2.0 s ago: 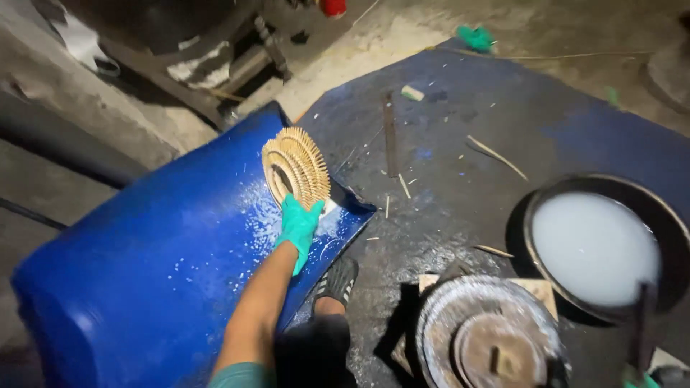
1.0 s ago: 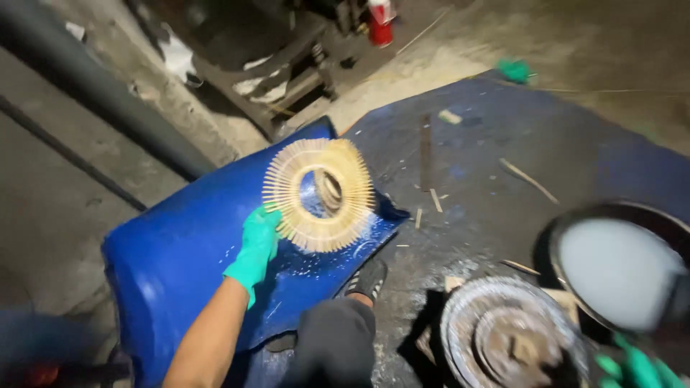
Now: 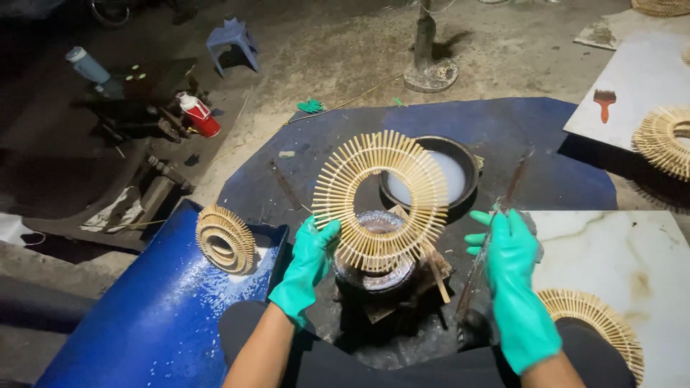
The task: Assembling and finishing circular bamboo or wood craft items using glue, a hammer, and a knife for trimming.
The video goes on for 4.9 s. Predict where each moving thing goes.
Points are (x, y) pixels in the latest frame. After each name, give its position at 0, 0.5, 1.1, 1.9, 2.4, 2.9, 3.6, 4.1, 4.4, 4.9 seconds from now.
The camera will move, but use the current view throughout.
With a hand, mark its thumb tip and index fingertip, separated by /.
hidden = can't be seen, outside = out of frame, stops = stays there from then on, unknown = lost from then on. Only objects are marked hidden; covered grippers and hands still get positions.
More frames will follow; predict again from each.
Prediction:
woven bamboo spoked ring: (379, 200) (384, 198) (379, 190) (381, 192) (392, 188) (378, 192) (388, 204) (381, 194) (381, 199) (381, 201)
long dark metal knife: (494, 232) (432, 303) (426, 281) (441, 299) (439, 282) (433, 281) (439, 286) (454, 305) (441, 293) (437, 280)
left hand: (337, 225)/(338, 215) (343, 225)/(341, 212) (342, 219)/(338, 206) (347, 221)/(342, 210) (359, 226)/(351, 207) (346, 222)/(341, 209) (354, 229)/(349, 214) (341, 222)/(337, 213) (340, 220)/(335, 210) (347, 227)/(343, 215)
right hand: (493, 217)/(487, 211) (413, 263)/(403, 250) (413, 255)/(401, 244) (415, 250)/(405, 245) (420, 252)/(406, 244) (420, 252)/(409, 241) (420, 255)/(405, 241) (416, 258)/(402, 255) (416, 261)/(404, 254) (421, 250)/(408, 237)

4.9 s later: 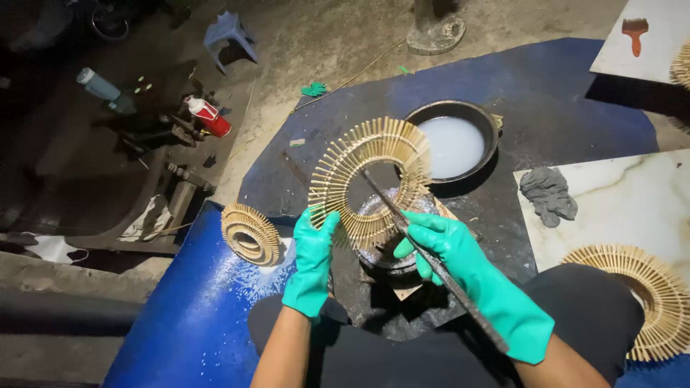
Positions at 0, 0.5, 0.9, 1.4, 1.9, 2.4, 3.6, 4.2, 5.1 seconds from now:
woven bamboo spoked ring: (370, 183) (372, 172) (369, 182) (374, 180) (376, 176) (411, 153) (419, 141) (401, 162) (361, 166)
long dark metal knife: (433, 260) (437, 264) (437, 272) (441, 261) (470, 235) (499, 199) (510, 201) (492, 205) (447, 224)
left hand: (338, 216)/(333, 203) (345, 218)/(335, 197) (335, 216)/(330, 205) (330, 212)/(328, 204) (315, 217)/(315, 205) (342, 242)/(344, 238) (366, 247)/(368, 230) (359, 240)/(354, 219) (350, 235)/(340, 216)
right hand: (413, 230)/(399, 218) (416, 232)/(400, 225) (410, 240)/(394, 234) (418, 235)/(402, 223) (483, 191)/(467, 185) (482, 189)/(474, 177) (486, 190)/(476, 174) (473, 201)/(468, 186) (437, 205)/(437, 202)

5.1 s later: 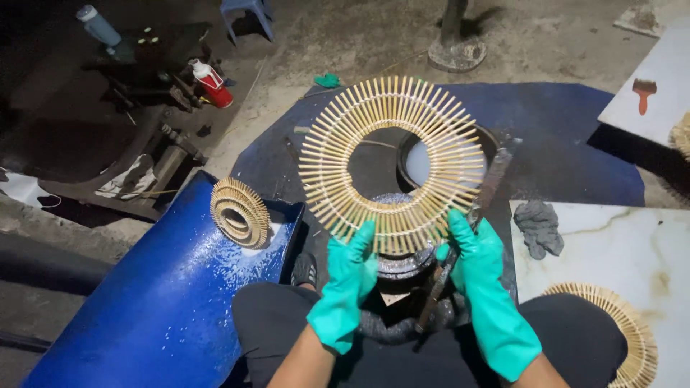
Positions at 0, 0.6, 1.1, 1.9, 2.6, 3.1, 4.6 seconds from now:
woven bamboo spoked ring: (391, 165) (377, 178) (379, 180) (397, 234) (393, 227) (388, 230) (394, 237)
long dark metal knife: (464, 237) (443, 297) (461, 287) (458, 244) (451, 243) (449, 259) (457, 285)
left hand: (370, 231)/(361, 211) (338, 211)/(334, 201) (340, 213)/(338, 204) (355, 241)/(344, 229) (357, 232)/(352, 215) (401, 247)/(407, 215) (400, 256)/(394, 221)
right hand: (459, 218)/(456, 214) (423, 257)/(414, 232) (437, 250)/(428, 232) (439, 234)/(441, 238) (432, 231)/(435, 238) (427, 240)/(434, 249) (460, 267)/(454, 263)

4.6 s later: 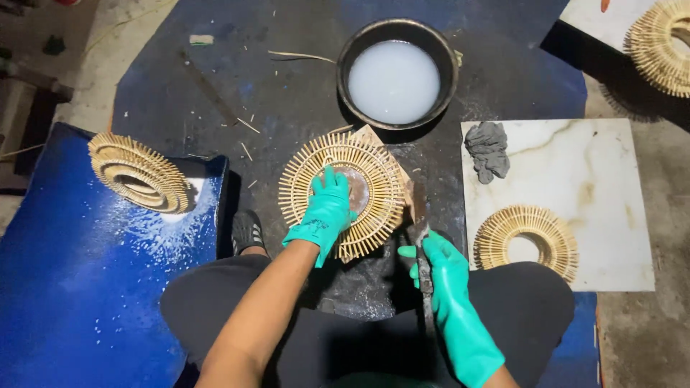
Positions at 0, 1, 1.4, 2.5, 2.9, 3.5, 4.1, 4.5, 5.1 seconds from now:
long dark metal knife: (424, 262) (407, 267) (419, 265) (413, 276) (427, 279) (427, 287) (425, 297) stops
left hand: (353, 218)/(339, 175) (343, 222)/(338, 177) (349, 221)/(342, 179) (355, 220)/(339, 178) (354, 213)/(337, 175) (350, 211)/(342, 175) (351, 219)/(345, 175) (357, 217)/(339, 175) (355, 220)/(351, 187)
right hand: (427, 241)/(418, 232) (400, 238)/(396, 230) (413, 233)/(407, 227) (411, 240)/(401, 234) (431, 252)/(419, 245) (426, 254)/(414, 249) (424, 257)/(412, 253) stops

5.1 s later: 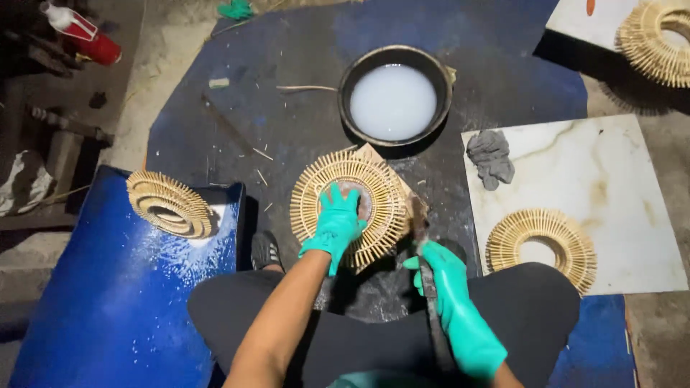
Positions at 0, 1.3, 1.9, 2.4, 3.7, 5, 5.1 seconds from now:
long dark metal knife: (430, 286) (382, 279) (292, 279) (304, 195) (410, 196) (415, 206) (402, 206)
left hand: (363, 224)/(357, 194) (354, 234)/(343, 198) (350, 234)/(352, 198) (353, 219)/(343, 181) (353, 221)/(347, 181) (355, 226)/(342, 189) (343, 212)/(331, 186)
right hand: (425, 247)/(416, 249) (416, 250)/(408, 253) (432, 239)/(423, 245) (397, 217)/(382, 200) (407, 236)/(396, 220) (428, 222)/(423, 227) (431, 223)/(429, 233)

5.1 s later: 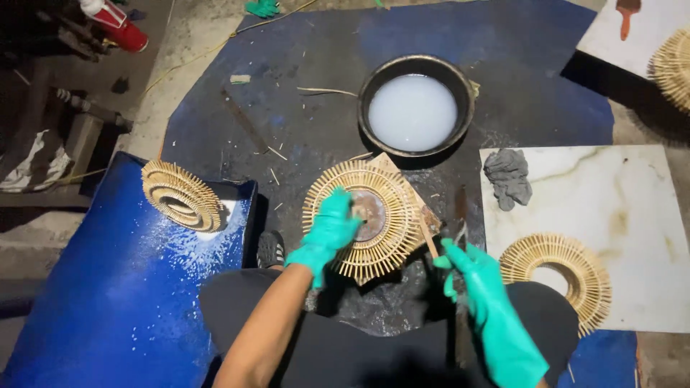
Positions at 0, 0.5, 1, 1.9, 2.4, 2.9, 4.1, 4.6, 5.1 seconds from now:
woven bamboo spoked ring: (362, 219) (373, 214) (359, 207) (352, 213) (350, 207) (353, 209) (354, 204) (309, 177) (349, 216)
long dark metal knife: (461, 275) (444, 231) (420, 222) stops
left hand: (355, 220)/(345, 193) (328, 209)/(329, 202) (319, 197)/(320, 190) (338, 190)/(327, 193) (315, 188)/(314, 190) (329, 204)/(320, 188) (355, 272)/(368, 241) (259, 200)/(250, 181) (301, 232)/(299, 222)
right hand: (449, 242)/(445, 251) (442, 222)/(455, 219) (420, 208)/(434, 203) (345, 184)/(360, 192) (358, 167)/(371, 175) (370, 185)/(389, 191) (419, 169)/(429, 166) (416, 177)/(419, 165) (386, 198)/(393, 208)

